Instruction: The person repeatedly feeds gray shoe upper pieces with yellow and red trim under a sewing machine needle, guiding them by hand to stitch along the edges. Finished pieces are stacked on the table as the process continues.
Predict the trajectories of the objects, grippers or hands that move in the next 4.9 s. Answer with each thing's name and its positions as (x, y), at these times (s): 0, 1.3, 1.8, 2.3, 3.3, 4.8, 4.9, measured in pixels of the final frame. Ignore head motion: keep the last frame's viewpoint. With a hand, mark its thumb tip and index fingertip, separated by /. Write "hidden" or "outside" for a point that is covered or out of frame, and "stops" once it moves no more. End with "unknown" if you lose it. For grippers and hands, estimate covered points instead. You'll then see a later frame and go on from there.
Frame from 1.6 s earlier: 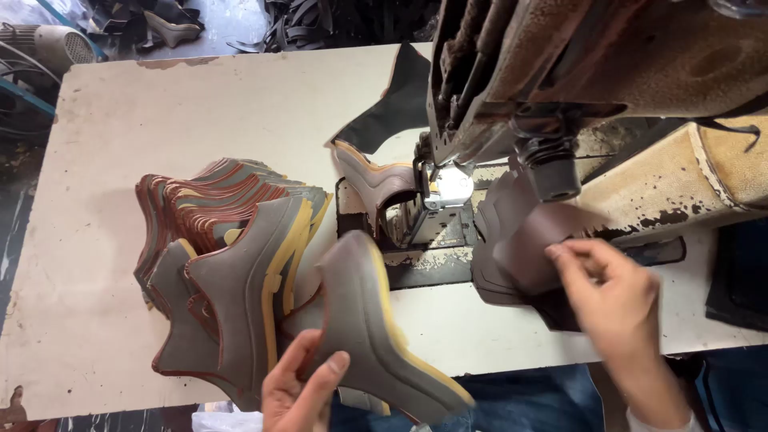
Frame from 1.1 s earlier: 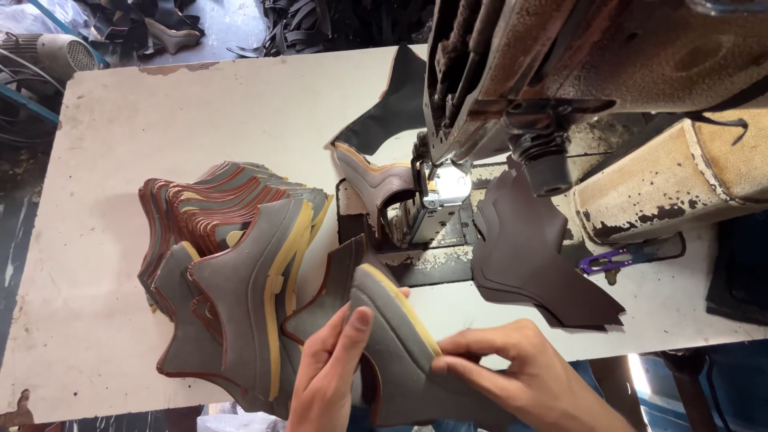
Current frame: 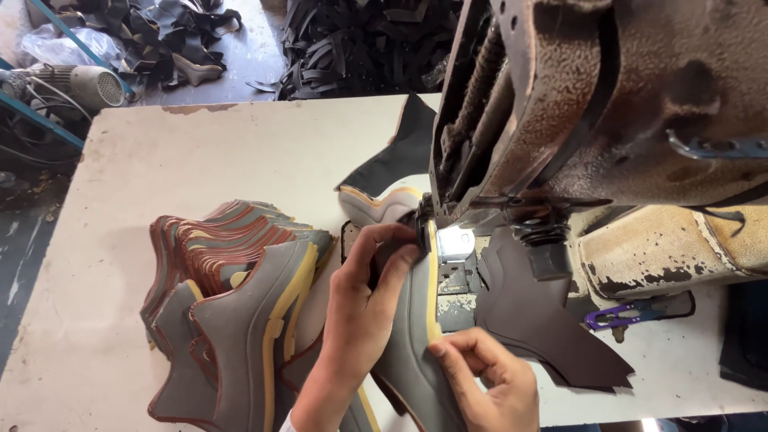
gray shoe upper with yellow trim: (412, 330) (396, 245) (397, 219) (397, 219) (397, 219) hidden hidden
gray shoe upper with yellow trim: (310, 370) (310, 370) (310, 370) (370, 401) (402, 378) (405, 253) (401, 242)
dark brown lining piece: (542, 314) (542, 314) (525, 307) (458, 324) hidden hidden hidden
left hand: (410, 258)/(407, 237) (414, 254)/(411, 233) (365, 284)/(350, 256) (369, 391)/(370, 372) (418, 328)/(422, 302) (411, 259)/(398, 205) (402, 243)/(365, 182)
right hand: (440, 351)/(437, 351) (443, 299)/(428, 297) (556, 304)/(569, 298) (500, 353)/(498, 333) (440, 407)/(429, 391) (465, 308)/(459, 297) (459, 310)/(453, 302)

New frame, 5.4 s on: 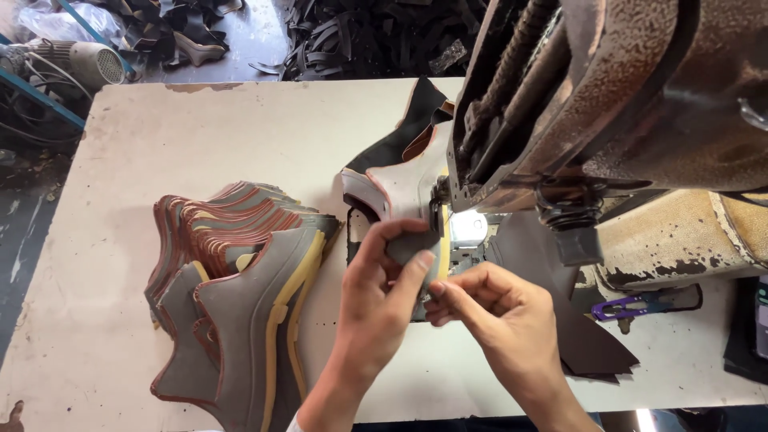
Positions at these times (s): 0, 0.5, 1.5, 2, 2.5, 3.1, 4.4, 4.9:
gray shoe upper with yellow trim: (414, 204) (387, 167) (415, 175) (415, 175) (415, 175) hidden hidden hidden
gray shoe upper with yellow trim: (250, 314) (250, 314) (298, 333) (409, 357) (414, 342) (410, 301) (386, 174) (390, 185)
dark brown lining piece: (540, 270) (518, 289) (484, 333) hidden hidden hidden hidden hidden
left hand: (429, 260)/(424, 231) (407, 225)/(395, 194) (291, 348)/(295, 310) (379, 328)/(403, 325) (421, 284)/(424, 255) (426, 279)/(419, 225) (414, 231)/(413, 221) (389, 346)/(337, 269)
right hand: (446, 287)/(437, 287) (529, 295)/(556, 268) (512, 331)/(509, 321) (449, 367)/(441, 359) (435, 375)/(430, 359) (449, 328)/(444, 329) (481, 282)/(466, 270) (563, 272)/(572, 267)

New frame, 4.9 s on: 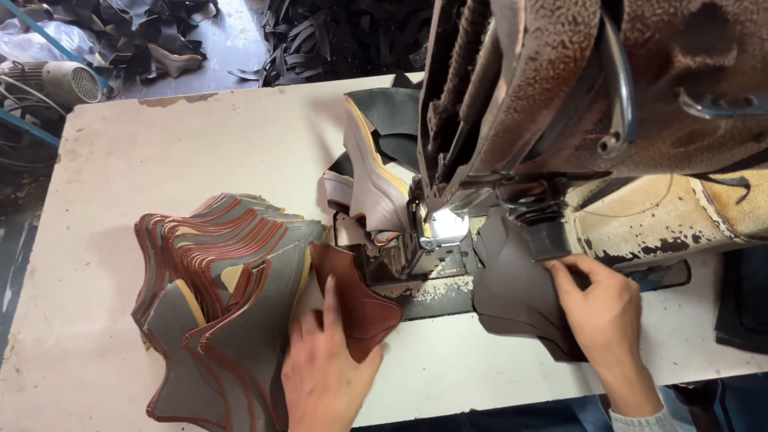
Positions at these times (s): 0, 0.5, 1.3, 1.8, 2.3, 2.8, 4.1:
gray shoe upper with red and yellow trim: hidden (389, 354) (429, 346) (503, 327) hidden hidden hidden
gray shoe upper with yellow trim: hidden hidden hidden (339, 369) (401, 390) (408, 346) (395, 232)
dark brown lining piece: (522, 286) (434, 333) (463, 364) (463, 310) hidden hidden hidden
left hand: (382, 348)/(327, 275) (382, 394)/(373, 349) (425, 384)/(389, 345) (352, 409)/(312, 353) (389, 385)/(407, 357) (404, 316)/(412, 267) (406, 265)/(392, 212)
right hand: (552, 265)/(561, 259) (427, 367)/(421, 360) (464, 391)/(456, 372) (533, 340)/(511, 333) (441, 410)/(427, 395) (440, 400)/(436, 369) (465, 308)/(455, 296)

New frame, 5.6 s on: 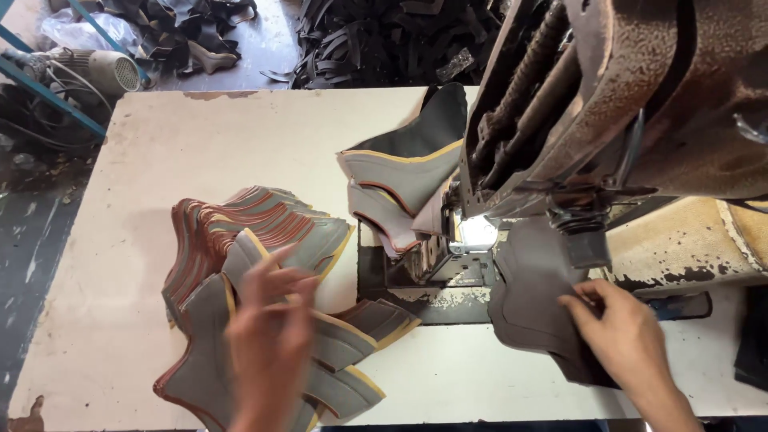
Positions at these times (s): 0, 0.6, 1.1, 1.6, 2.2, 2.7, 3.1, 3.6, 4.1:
gray shoe upper with yellow trim: (204, 354) (193, 380) (116, 421) hidden hidden hidden hidden hidden hidden
gray shoe upper with yellow trim: hidden hidden hidden hidden (379, 342) (350, 345) (383, 372) (426, 380) (433, 342)
dark brown lining piece: (538, 294) (546, 298) (392, 367) (331, 398) (526, 369) (511, 346) (448, 341) hidden hidden
left hand: (311, 283)/(290, 247) (204, 386)/(143, 376) (121, 394)/(61, 392) unknown
right hand: (555, 304)/(582, 291) (588, 308)/(591, 297) (417, 393)/(415, 376) (379, 383)/(370, 364) (568, 356)/(560, 351) (557, 340)/(545, 335) (485, 355)/(477, 349) (463, 402)/(461, 395) (458, 382)/(450, 366)

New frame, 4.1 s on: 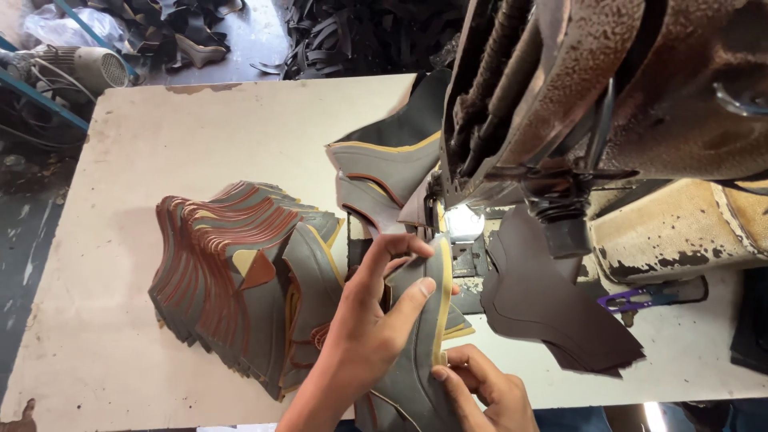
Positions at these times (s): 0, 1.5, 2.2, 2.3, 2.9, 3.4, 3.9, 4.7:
gray shoe upper with yellow trim: (414, 336) (391, 177) (384, 152) stops
gray shoe upper with yellow trim: hidden (380, 363) (380, 363) (380, 363) (353, 348) (312, 341) (385, 344) (401, 325)
dark brown lining piece: (546, 298) (546, 298) (546, 298) (532, 270) (460, 278) (368, 304) hidden hidden
left hand: (426, 283)/(424, 246) (413, 274)/(404, 235) (411, 222)/(387, 190) (404, 272)/(371, 234) (327, 313)/(324, 291) (310, 342)/(310, 330) (368, 302)/(381, 274) (411, 263)/(412, 232)
right hand: (443, 375)/(434, 359) (434, 290)/(422, 288) (543, 266)/(569, 265) (549, 266)/(568, 259) (449, 316)/(450, 303) (392, 312)/(401, 327) (422, 341)/(428, 346) (423, 354)/(417, 356)

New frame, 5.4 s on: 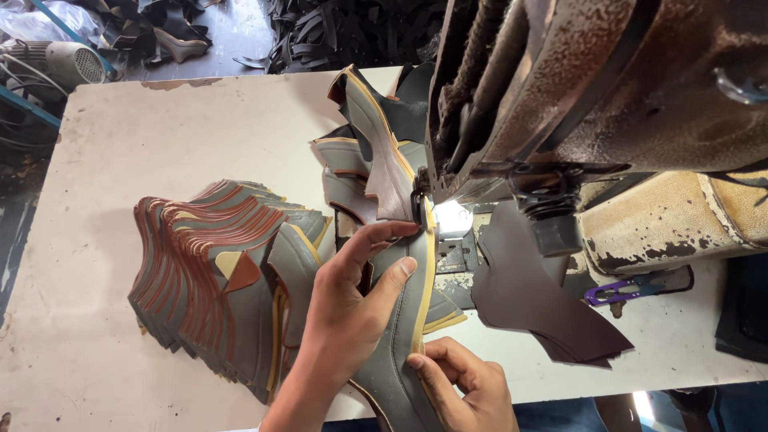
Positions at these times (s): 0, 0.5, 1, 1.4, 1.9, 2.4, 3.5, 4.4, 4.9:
gray shoe upper with yellow trim: (400, 336) (403, 306) (402, 232) (398, 213) (396, 188) (398, 198) stops
gray shoe upper with yellow trim: hidden hidden (392, 375) (392, 375) (392, 375) (392, 375) (363, 374) (410, 308) (408, 244)
left hand: (408, 264)/(410, 232) (414, 245)/(407, 209) (411, 248)/(399, 204) (413, 275)/(397, 221) (407, 221)/(400, 200) (379, 288)/(357, 268) (348, 319)/(368, 300) (405, 241)/(409, 222) (420, 272)/(414, 219)
right hand: (419, 360)/(415, 364) (435, 328)/(432, 329) (461, 288)/(457, 280) (444, 290)/(433, 285) (458, 267)/(440, 264) (559, 276)/(571, 268) (419, 360)/(414, 347) (431, 344)/(430, 340) (460, 290)/(453, 284)

